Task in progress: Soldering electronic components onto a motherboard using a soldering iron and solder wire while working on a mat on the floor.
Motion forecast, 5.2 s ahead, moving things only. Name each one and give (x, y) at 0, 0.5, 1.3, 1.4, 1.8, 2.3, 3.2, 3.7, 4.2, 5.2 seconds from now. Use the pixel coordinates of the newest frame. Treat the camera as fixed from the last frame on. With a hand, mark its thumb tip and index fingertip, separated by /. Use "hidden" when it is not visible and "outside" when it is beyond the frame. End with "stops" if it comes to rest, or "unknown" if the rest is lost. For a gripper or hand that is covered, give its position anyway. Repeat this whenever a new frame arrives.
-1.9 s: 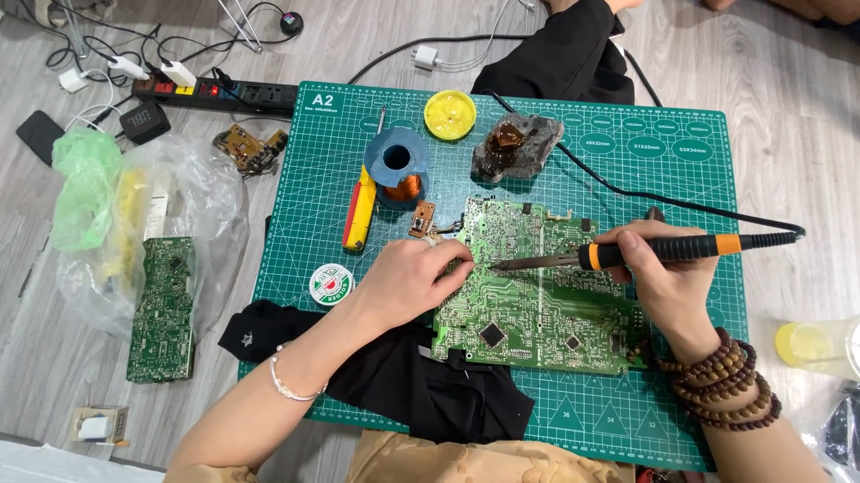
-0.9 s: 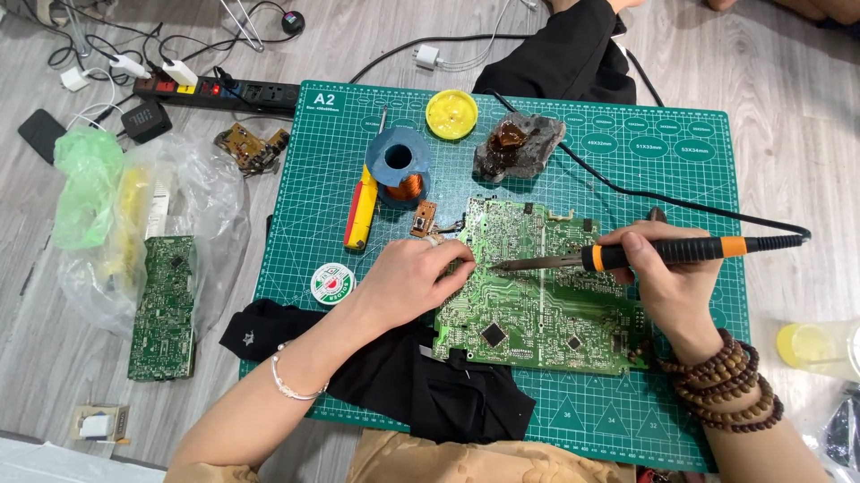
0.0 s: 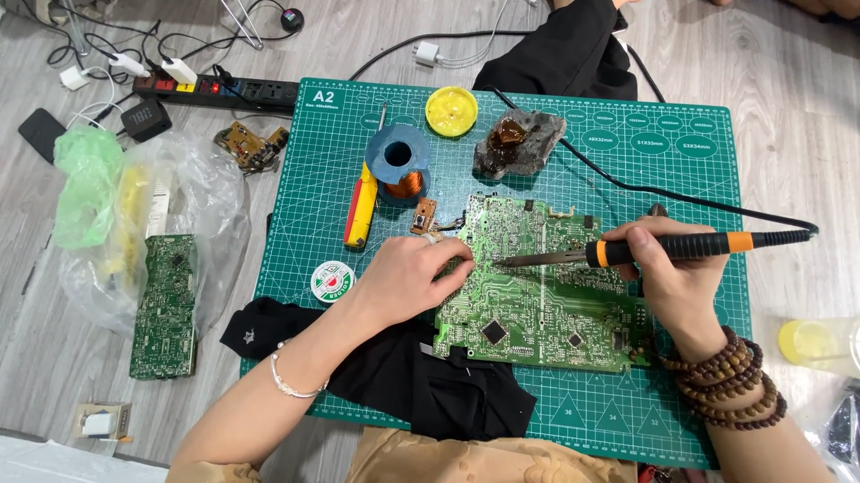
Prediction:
left hand: (464, 264)/(461, 259) (466, 258)/(463, 255) (466, 259)/(463, 254) (467, 259)/(462, 255) (466, 261)/(463, 256) (467, 260)/(464, 255) (467, 259)/(464, 255) (467, 259)/(465, 253) (467, 255)/(471, 250) (467, 253)/(472, 246)
right hand: (630, 232)/(615, 234) (626, 234)/(613, 233) (624, 235)/(610, 235) (624, 235)/(610, 235) (624, 235)/(611, 234) (626, 235)/(613, 234) (627, 231)/(611, 231) (634, 227)/(616, 233) (642, 218)/(619, 229) (642, 215)/(616, 228)

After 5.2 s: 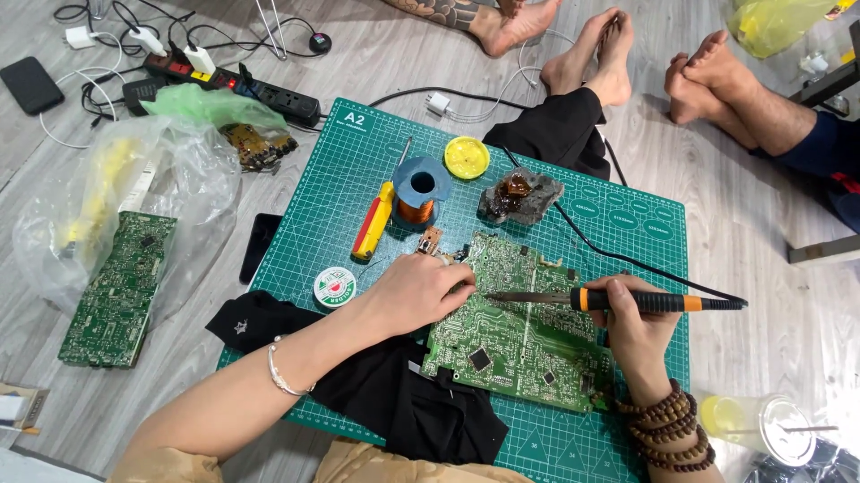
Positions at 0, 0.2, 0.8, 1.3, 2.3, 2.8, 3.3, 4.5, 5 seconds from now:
left hand: (467, 287)/(470, 283) (467, 288)/(469, 283) (467, 288)/(469, 283) (468, 288)/(469, 285) (468, 288)/(470, 285) (469, 289)/(472, 285) (465, 284)/(468, 282) (457, 268)/(454, 271) (458, 267)/(458, 270)

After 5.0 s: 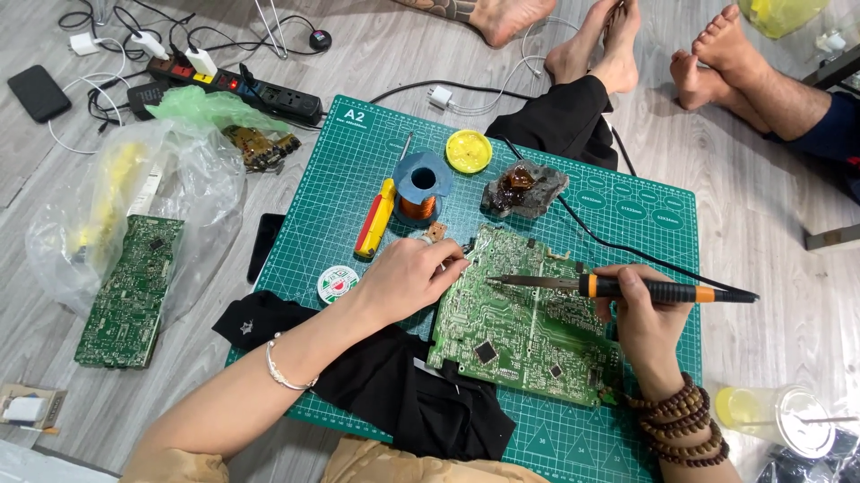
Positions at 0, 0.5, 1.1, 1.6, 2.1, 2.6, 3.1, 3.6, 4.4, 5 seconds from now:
black and orange soldering iron: (622, 288) (630, 304) (615, 311) stops
left hand: (457, 261)/(458, 263) (457, 263)/(454, 262) (455, 260)/(456, 263) (456, 261)/(456, 263) (456, 263)/(456, 264) (456, 263)/(456, 265) (457, 265)/(457, 265) (460, 265)/(458, 264) (479, 317)/(480, 317) (482, 322)/(485, 321)
right hand: (628, 272)/(601, 275) (629, 285)/(610, 296) (617, 294)/(598, 308) stops

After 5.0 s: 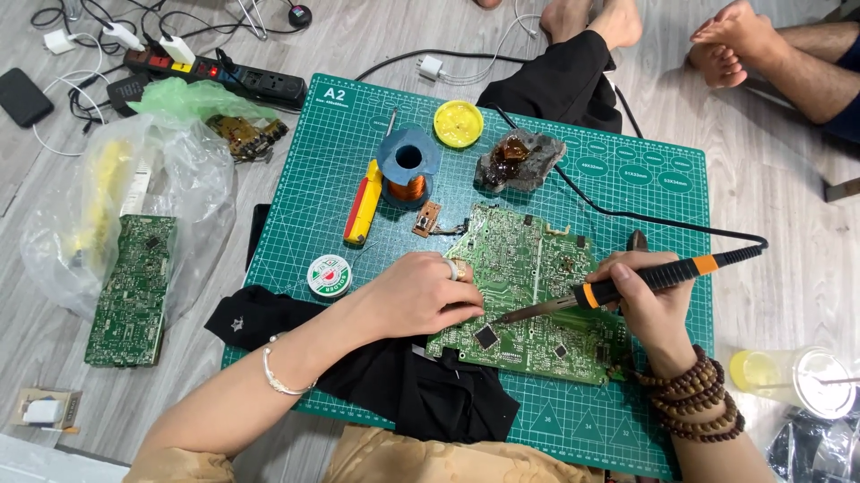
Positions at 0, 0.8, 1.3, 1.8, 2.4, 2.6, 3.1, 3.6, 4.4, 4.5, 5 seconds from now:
left hand: (477, 305)/(481, 303) (480, 308)/(482, 306) (481, 309)/(481, 308) (482, 307)/(480, 308) (478, 297)/(473, 297) (479, 296)/(474, 296) (477, 293)/(472, 293) stops
right hand: (620, 266)/(604, 283) (619, 264)/(603, 282) (618, 264)/(602, 280) (618, 267)/(602, 284) (627, 263)/(606, 277) (627, 261)/(606, 274) (631, 259)/(609, 272) (630, 259)/(608, 272) (628, 260)/(608, 264) stops

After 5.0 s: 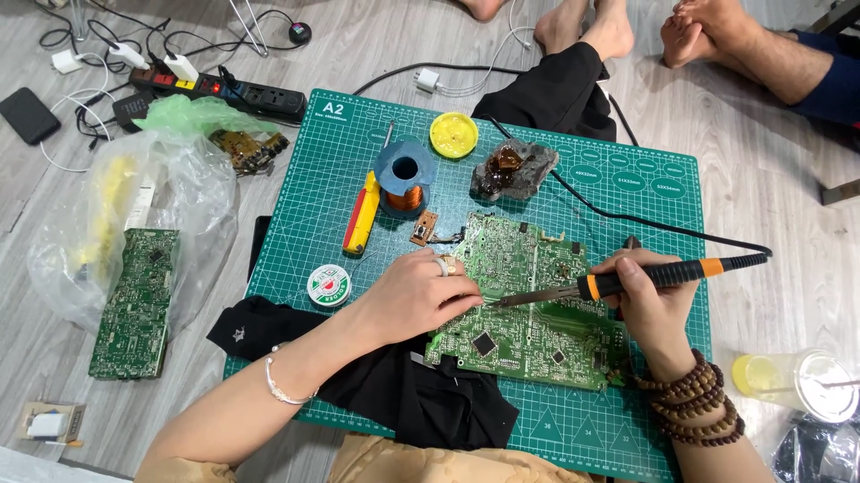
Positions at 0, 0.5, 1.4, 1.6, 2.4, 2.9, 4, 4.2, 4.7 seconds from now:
black and orange soldering iron: (625, 280) (615, 279) (601, 271) stops
left hand: (476, 300)/(469, 294) (477, 298)/(473, 298) (471, 306)/(470, 301) (467, 308)/(469, 303) (471, 307)/(470, 301) (463, 307)/(472, 297) (466, 293)/(471, 281) (466, 294)/(467, 283) (456, 293)/(460, 282)
right hand: (622, 262)/(600, 268) (614, 258)/(592, 273) (597, 253)/(581, 263) (598, 254)/(582, 264) (599, 253)/(582, 263) (602, 252)/(585, 262) stops

